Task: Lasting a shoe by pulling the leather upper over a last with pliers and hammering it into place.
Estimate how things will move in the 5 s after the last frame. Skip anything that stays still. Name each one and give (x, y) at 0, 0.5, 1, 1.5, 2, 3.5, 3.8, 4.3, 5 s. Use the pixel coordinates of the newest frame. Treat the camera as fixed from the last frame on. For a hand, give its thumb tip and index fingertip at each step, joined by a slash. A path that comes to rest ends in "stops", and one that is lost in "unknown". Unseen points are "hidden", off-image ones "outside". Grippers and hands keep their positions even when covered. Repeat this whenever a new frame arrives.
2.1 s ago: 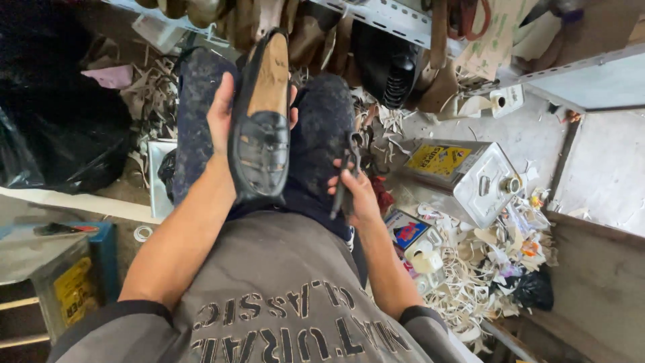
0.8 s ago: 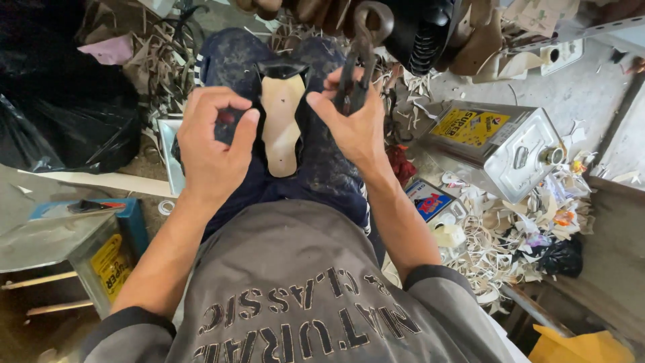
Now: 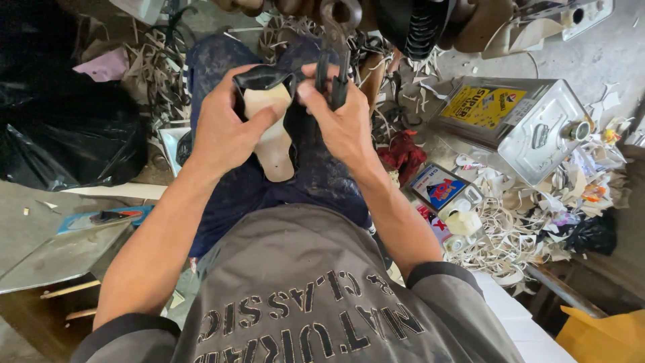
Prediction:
black leather shoe on wooden last: (270, 121) (221, 112) (242, 130) (238, 127) (225, 114) (214, 106) (215, 104) (217, 104) (216, 113)
black-handled lasting pliers: (337, 48) (273, 170) (283, 209) (284, 192) (273, 171) (268, 169) (264, 162) (276, 163) (270, 167)
left hand: (274, 108)/(263, 66) (211, 134)/(190, 99) (234, 163)/(222, 141) (235, 164)/(221, 141) (214, 156)/(196, 120) (193, 149)/(192, 120) (193, 143)/(188, 114) (194, 143)/(187, 111) (198, 165)/(205, 118)
right hand: (306, 89)/(306, 74) (279, 199)/(268, 178) (283, 225)/(270, 215) (292, 219)/(301, 230) (278, 188)/(281, 191) (278, 193)/(281, 189) (270, 180)/(267, 166) (286, 180)/(280, 158) (277, 177)/(272, 168)

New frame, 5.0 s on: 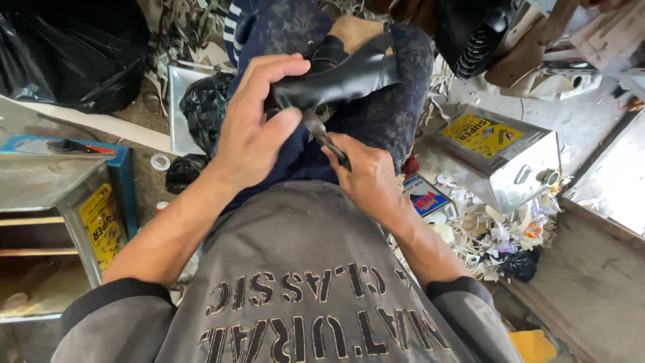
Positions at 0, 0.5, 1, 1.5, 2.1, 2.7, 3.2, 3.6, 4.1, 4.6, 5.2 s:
black leather shoe on wooden last: (335, 69) (330, 62) (346, 60) (345, 57) (344, 57) (338, 60) (347, 58) (343, 51) (343, 64) (335, 71) (344, 65)
black-handled lasting pliers: (324, 139) (321, 149) (329, 112) (337, 117) (332, 115) (332, 142) (338, 109) (332, 108) (330, 125) (325, 123) (328, 105)
left hand: (291, 118)/(306, 70) (294, 75)/(298, 39) (302, 72)/(303, 39) (304, 77)/(307, 44) (301, 72)/(304, 40) (296, 69)/(300, 35) (302, 74)/(293, 11) (296, 68)/(284, 7) (300, 86)/(288, 29) (305, 94)/(297, 48) (308, 66)/(297, 13)
right hand: (329, 151)/(326, 141) (330, 164)/(323, 152) (340, 132)/(327, 104) (371, 144)/(366, 116) (343, 139)/(332, 144) (337, 159)/(336, 143) (354, 135)/(349, 129) (343, 123)/(344, 112) (336, 136)/(336, 129) (333, 144)/(337, 132) (341, 128)/(338, 125)

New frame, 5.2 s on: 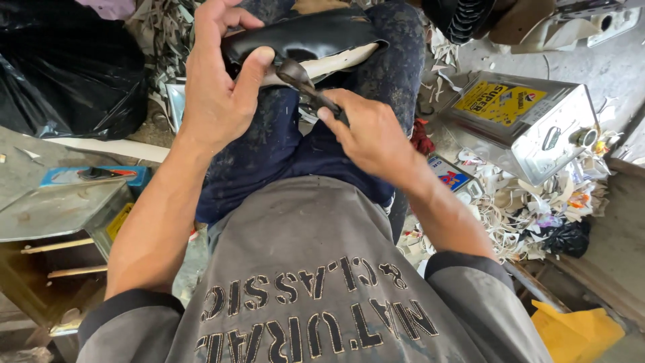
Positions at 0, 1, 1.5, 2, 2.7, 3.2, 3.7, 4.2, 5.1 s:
black leather shoe on wooden last: (302, 42) (306, 46) (282, 51) (309, 81) (305, 81) (297, 84) (295, 66) (327, 18) (337, 136)
black-handled lasting pliers: (308, 91) (299, 113) (351, 170) (370, 177) stops
cobbler's hammer with wooden handle: hidden hidden hidden hidden (309, 65) (180, 84) (316, 23) outside outside
left hand: (263, 51)/outside (272, 69)/(254, 23) (245, 56)/(233, 26) (274, 64)/(268, 51) (287, 93)/(274, 54) (283, 91)/(268, 52) (281, 82)/(253, 28) outside (321, 157)/(360, 93)
right hand: (322, 112)/(322, 109) (300, 129)/(299, 139) (354, 176)/(358, 151) outside (373, 107)/(371, 104) (316, 94)/(323, 70) (379, 46)/(389, 17) outside (435, 111)/(438, 91)

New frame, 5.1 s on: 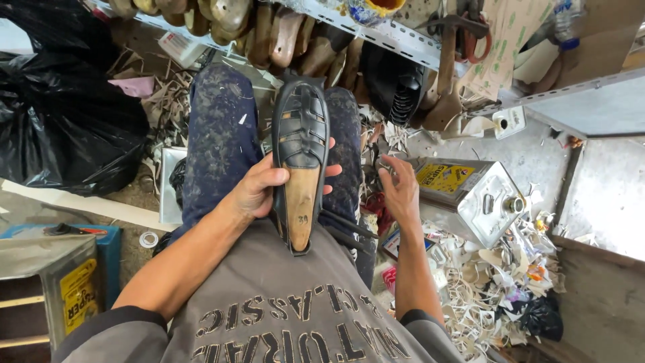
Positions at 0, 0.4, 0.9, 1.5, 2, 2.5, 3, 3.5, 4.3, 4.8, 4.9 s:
black leather shoe on wooden last: (300, 163) (262, 124) (272, 130) (273, 130) (290, 138) (291, 125) (309, 125) (323, 127) (277, 130) stops
black-handled lasting pliers: (345, 228) (345, 228) (345, 228) (345, 228) (345, 228) (355, 222) (364, 153) (356, 115) (344, 164) stops
left hand: (287, 176)/(317, 136) (215, 98)/(266, 84) (249, 113)/(287, 110) (246, 112)/(287, 109) (251, 139)/(299, 156) (289, 92)/(270, 81) (298, 99)/(298, 110) (331, 136)/(324, 114) (310, 151)/(321, 112) stops
right hand: (381, 170)/(382, 157) (350, 155)/(362, 133) (337, 149)/(355, 128) (337, 148)/(355, 127) (339, 186)/(343, 180) (361, 217)/(338, 210) (338, 168)/(350, 165) (354, 119)/(355, 113) (351, 180)/(353, 147) (348, 184)/(348, 177) (346, 180)/(345, 184)

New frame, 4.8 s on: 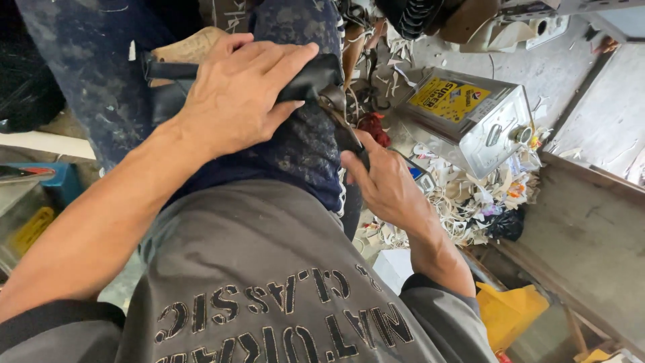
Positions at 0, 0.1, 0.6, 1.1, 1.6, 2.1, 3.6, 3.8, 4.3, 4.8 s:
black leather shoe on wooden last: (234, 76) (236, 73) (241, 65) (243, 58) (243, 54) (241, 73) (253, 73) (246, 77) (243, 70) (238, 76)
black-handled lasting pliers: (345, 123) (340, 121) (331, 89) (331, 83) (326, 89) (330, 106) (326, 114) (325, 112) (329, 87) (323, 107)
left hand: (294, 104)/(310, 50) (295, 99)/(311, 45) (292, 80)/(305, 28) (291, 71)/(306, 21) (288, 70)/(304, 15) (300, 83)/(297, 34) (280, 86)/(283, 38) (279, 84)/(283, 43) (277, 65)/(279, 33) (287, 85)/(285, 49)
right hand: (345, 155)/(345, 137) (343, 151)/(341, 149) (329, 134)/(331, 121) (327, 127)/(331, 108) (324, 121)/(328, 100) (323, 123)/(325, 114) (333, 135)/(332, 105) (350, 132)/(345, 91) (358, 107)/(359, 91) (347, 135)/(347, 120)

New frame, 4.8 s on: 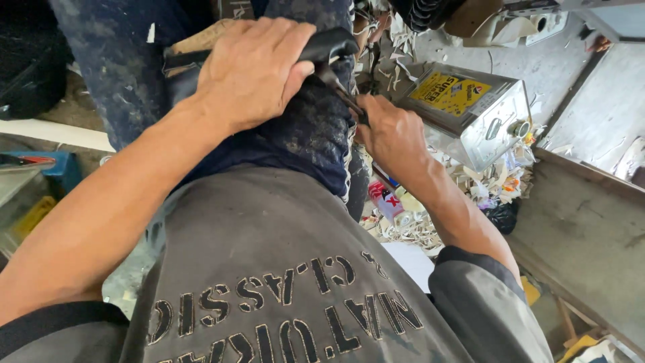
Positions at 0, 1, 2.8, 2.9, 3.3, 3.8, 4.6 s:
black leather shoe on wooden last: (260, 58) (273, 58) (267, 57) (271, 56) (273, 75) (270, 69) (244, 53)
black-handled lasting pliers: (343, 93) (346, 81) (321, 181) stops
cobbler's hammer with wooden handle: hidden hidden hidden hidden (391, 95) (385, 82) (449, 98)
left hand: (309, 69)/(308, 33) (311, 46)/(311, 22) (337, 52)/(310, 37) (348, 51)/(316, 31) (318, 68)/(320, 18) (321, 61)/(321, 9) (318, 78)/(326, 15)
right hand: (361, 123)/(363, 107) (350, 98)/(353, 90) unknown

